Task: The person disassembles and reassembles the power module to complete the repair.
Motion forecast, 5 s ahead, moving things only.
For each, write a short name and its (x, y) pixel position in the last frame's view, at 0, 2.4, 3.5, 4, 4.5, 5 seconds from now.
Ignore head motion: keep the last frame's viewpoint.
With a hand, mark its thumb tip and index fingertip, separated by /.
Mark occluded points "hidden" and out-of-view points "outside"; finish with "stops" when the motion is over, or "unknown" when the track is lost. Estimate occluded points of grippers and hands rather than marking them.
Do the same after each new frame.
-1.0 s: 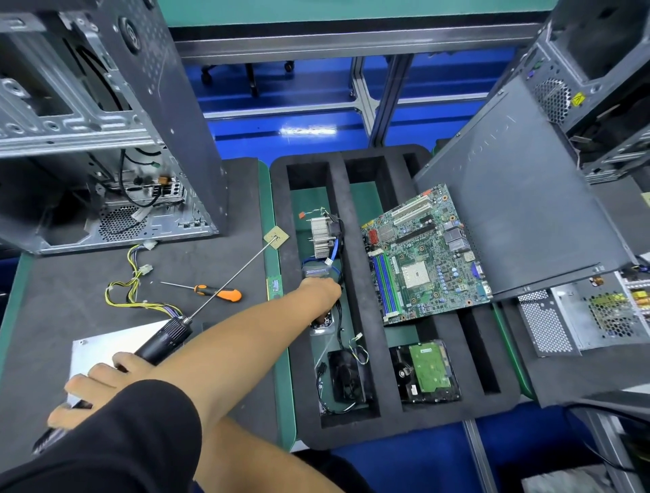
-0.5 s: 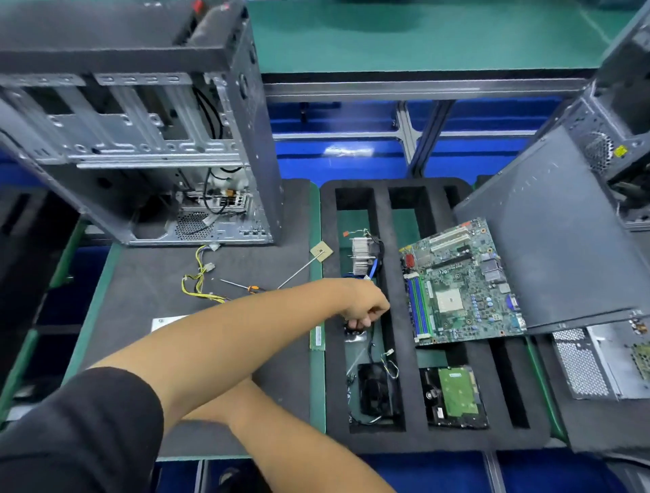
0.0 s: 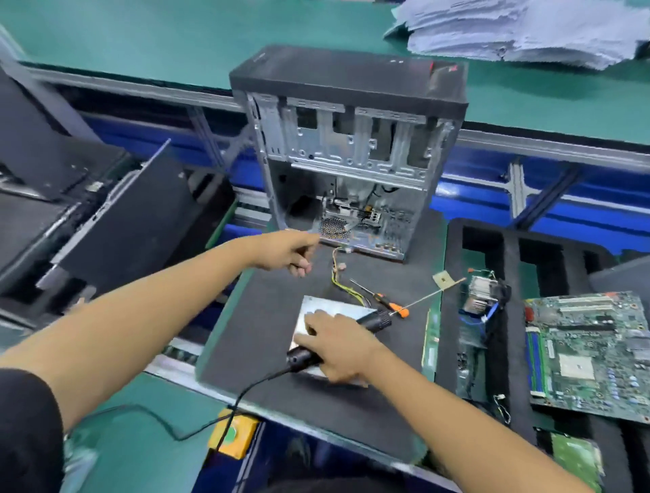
black corded electric screwdriver: (340, 340) (543, 324) (498, 327) (472, 326) (435, 343) (410, 338)
left hand: (301, 262)/(303, 259) (356, 366)/(354, 363) (356, 368)/(363, 372) (361, 366)/(363, 366) (367, 384)/(365, 377) (365, 385)/(362, 377)
right hand: (324, 360)/(306, 344) (479, 324)/(486, 274) (454, 320)/(447, 285) (430, 325)/(419, 285) (390, 354)/(387, 320) (366, 344)/(368, 303)

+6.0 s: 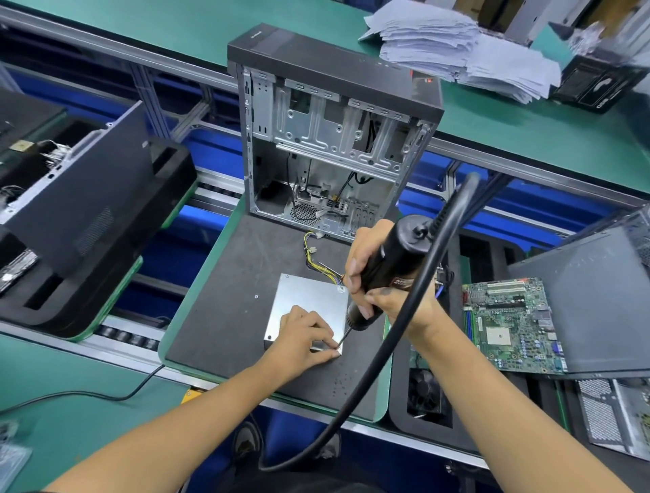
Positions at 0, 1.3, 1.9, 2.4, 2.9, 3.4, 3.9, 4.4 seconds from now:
black corded electric screwdriver: (391, 264) (341, 180) outside outside outside outside outside outside
left hand: (341, 353)/(335, 347) (266, 278)/(275, 311) unknown
right hand: (353, 300)/(348, 269) (286, 225)/(258, 180) unknown

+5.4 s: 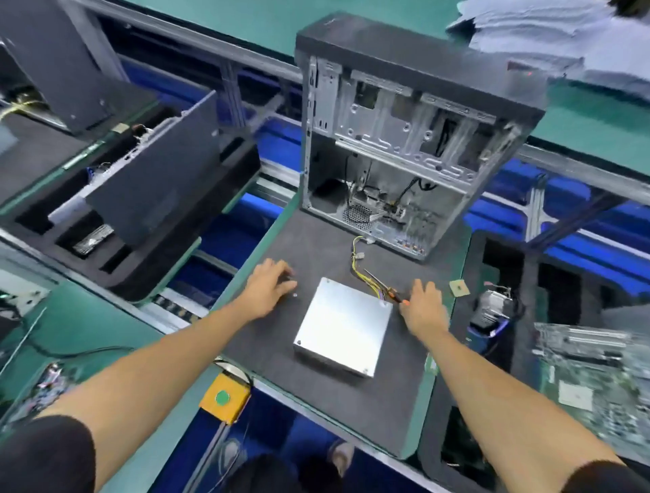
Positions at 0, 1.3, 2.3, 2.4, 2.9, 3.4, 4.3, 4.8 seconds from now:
orange-handled screwdriver: (394, 296) (309, 305) (300, 311) (299, 311) (297, 314) (289, 320) (290, 318) (296, 320)
left hand: (292, 285)/(289, 276) (293, 346)/(304, 339) (299, 344)/(297, 336) (299, 344)/(296, 338) (301, 346)/(300, 341) (301, 346)/(301, 340) (300, 346)/(296, 343) (302, 344)/(300, 339)
right hand: (403, 304)/(416, 292) (316, 288)/(319, 289) (302, 297)/(307, 295) (300, 298)/(305, 295) (297, 308)/(301, 299) (288, 316)/(286, 314) (290, 320)/(289, 315) (314, 316)/(291, 317)

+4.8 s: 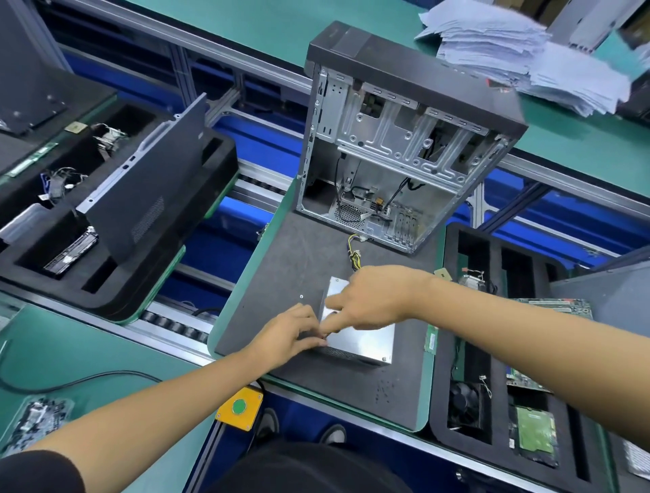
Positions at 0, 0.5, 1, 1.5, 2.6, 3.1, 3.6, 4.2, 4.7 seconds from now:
orange-handled screwdriver: (332, 320) (335, 321) (334, 323) (350, 241) (340, 264) (339, 258) (345, 259) (354, 258) (346, 263)
left hand: (326, 342)/(322, 338) (329, 340)/(324, 335) (328, 338)/(324, 334) (340, 269)/(341, 268) (337, 282)/(337, 278) (336, 280)/(336, 277) (348, 263)/(350, 266) (364, 265)/(353, 274) (356, 267)/(352, 272)
right hand: (348, 314)/(326, 318) (338, 311)/(330, 296) (338, 317)/(341, 308) (349, 227)/(356, 224) (334, 253)/(337, 248) (332, 252)/(319, 243) (342, 247)/(348, 237) (355, 254)/(354, 242) (350, 249)/(345, 238)

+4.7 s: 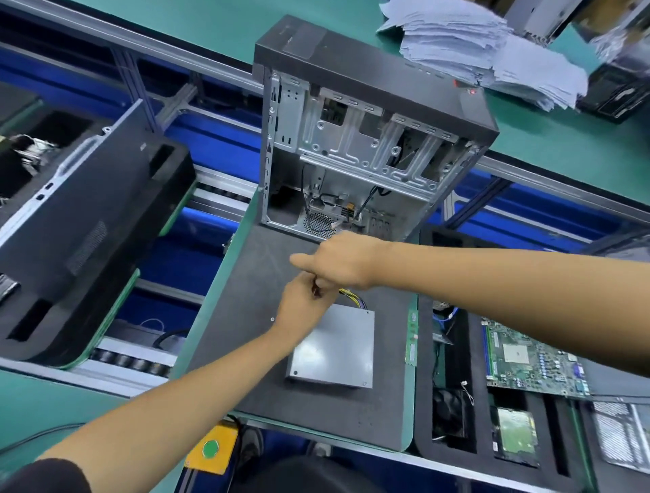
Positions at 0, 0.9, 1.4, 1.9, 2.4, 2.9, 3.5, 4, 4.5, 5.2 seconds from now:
orange-handled screwdriver: (317, 289) (318, 269) (396, 257) (401, 260) (404, 265) (406, 272) (404, 282) (399, 290) (394, 287) (392, 296)
left hand: (329, 287)/(325, 294) (275, 322)/(274, 322) (316, 284)/(313, 282) (351, 299)/(351, 296) (365, 295)/(372, 294) (365, 299)/(372, 300) (373, 309)/(374, 305) (379, 316)/(372, 310) stops
right hand: (320, 272)/(313, 262) (319, 267)/(318, 259) (399, 253)/(403, 244) (407, 256)/(412, 247) (408, 259)/(416, 250) (409, 264)/(418, 255) (403, 275)/(406, 267) (395, 285)/(402, 278) (392, 282)/(395, 276) (389, 281)/(393, 277)

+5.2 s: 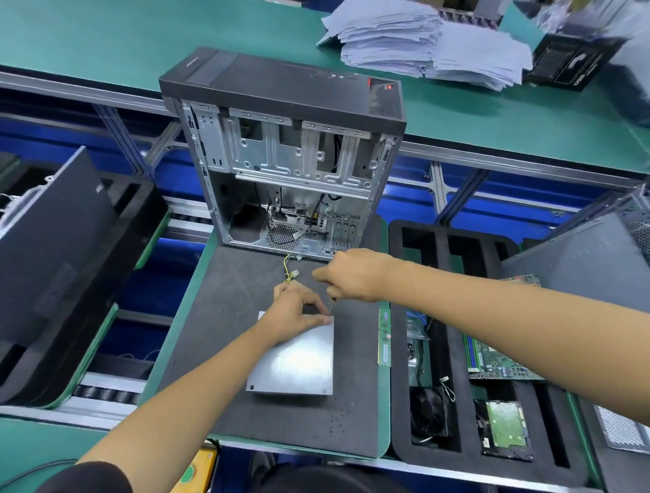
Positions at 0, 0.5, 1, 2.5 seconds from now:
left hand: (334, 320)/(327, 315) (335, 318)/(326, 315) (329, 316)/(332, 319) (345, 302)/(351, 306)
right hand: (331, 284)/(332, 280) (311, 294)/(310, 285) (325, 295)/(317, 291) (330, 300)/(321, 281)

